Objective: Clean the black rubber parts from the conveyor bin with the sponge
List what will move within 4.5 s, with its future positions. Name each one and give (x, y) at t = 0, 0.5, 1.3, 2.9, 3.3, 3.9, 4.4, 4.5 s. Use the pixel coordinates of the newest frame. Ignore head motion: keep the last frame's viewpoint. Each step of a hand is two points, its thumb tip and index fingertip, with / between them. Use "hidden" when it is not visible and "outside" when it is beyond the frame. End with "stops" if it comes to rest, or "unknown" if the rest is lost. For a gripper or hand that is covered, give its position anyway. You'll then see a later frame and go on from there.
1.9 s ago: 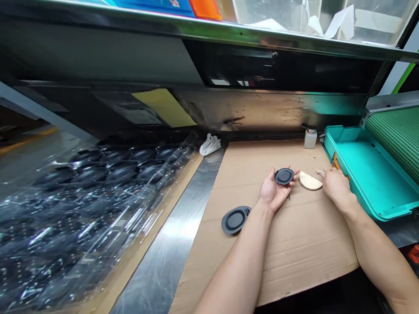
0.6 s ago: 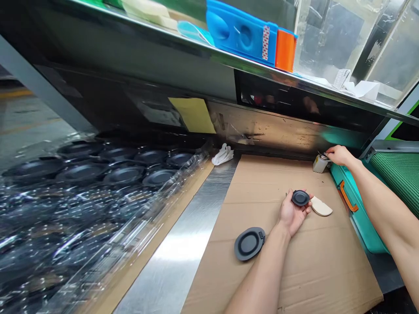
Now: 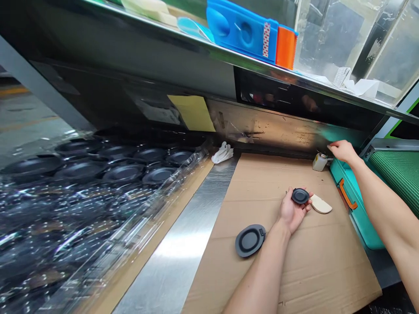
small white wiping cloth: (329, 147) (306, 193) (301, 199) (310, 198) (303, 199) (335, 181) (329, 182) (316, 190)
left hand: (292, 187)/(305, 187) (291, 189)/(304, 189) (296, 191)/(305, 193) (291, 189)/(305, 196) unknown
right hand: (330, 147)/(328, 148) (305, 194)/(300, 192) (301, 194)/(298, 196) (309, 196)/(306, 199) (304, 196)/(302, 199) (333, 178)/(329, 179) (327, 180)/(323, 182) (313, 188)/(310, 189)

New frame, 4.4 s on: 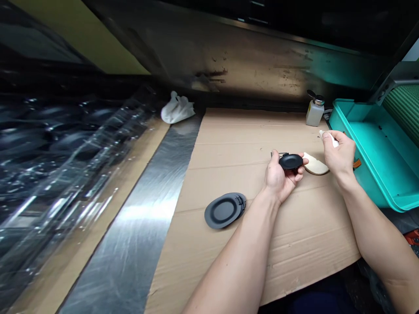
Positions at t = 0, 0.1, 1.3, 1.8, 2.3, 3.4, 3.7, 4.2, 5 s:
round black rubber part: hidden hidden outside outside outside (284, 159) (289, 160) (288, 157) (278, 157)
small white wiping cloth: (330, 139) (313, 149) hidden (330, 160) (330, 160) (324, 156) (309, 156) (285, 161) (343, 164)
right hand: (325, 134)/(321, 137) (305, 145)/(302, 147) unknown

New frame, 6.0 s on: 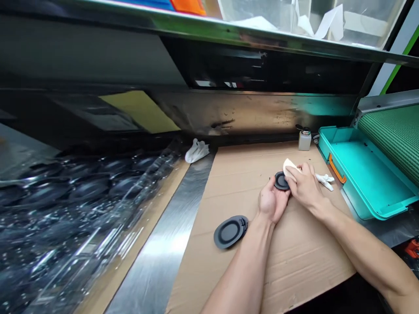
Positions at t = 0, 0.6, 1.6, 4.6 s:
round black rubber part: (282, 181) (282, 172) (283, 184) outside
cream half-round sponge: (290, 167) (301, 169) (295, 174) (297, 187)
left hand: (275, 174)/(286, 168) (283, 173)/(279, 166) (274, 175)/(286, 172) outside
right hand: (288, 180)/(285, 171) (300, 176)/(297, 167) (296, 171)/(294, 165) outside

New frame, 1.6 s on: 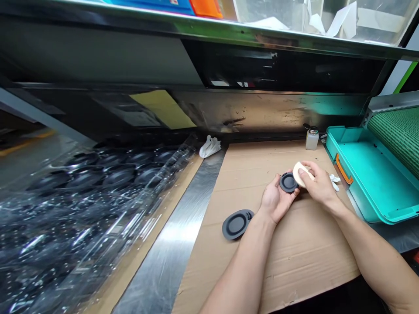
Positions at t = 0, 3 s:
round black rubber part: (288, 182) outside
cream half-round sponge: (301, 173) (302, 186)
left hand: (280, 173)/(291, 171) outside/(275, 310)
right hand: (301, 170)/(300, 164) outside

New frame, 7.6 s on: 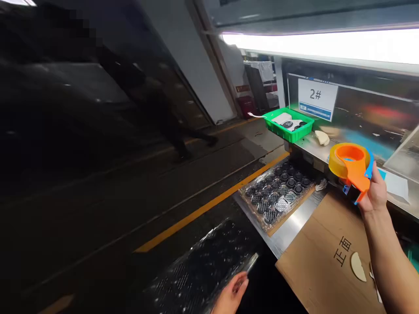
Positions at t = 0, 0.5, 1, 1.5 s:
blue and orange tape dispenser: (352, 168) (195, 270) hidden hidden
right hand: (370, 162)/(358, 158) (212, 250)/(201, 254) unknown

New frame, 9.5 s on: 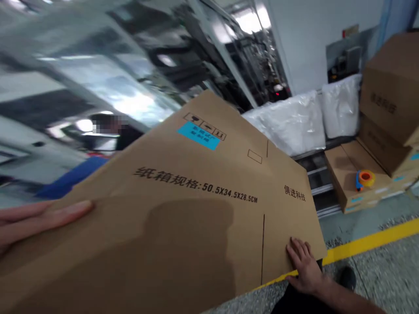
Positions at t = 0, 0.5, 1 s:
flattened cardboard box: (190, 214) (307, 224) outside
right hand: (292, 279)/(286, 249) outside/(349, 291) outside

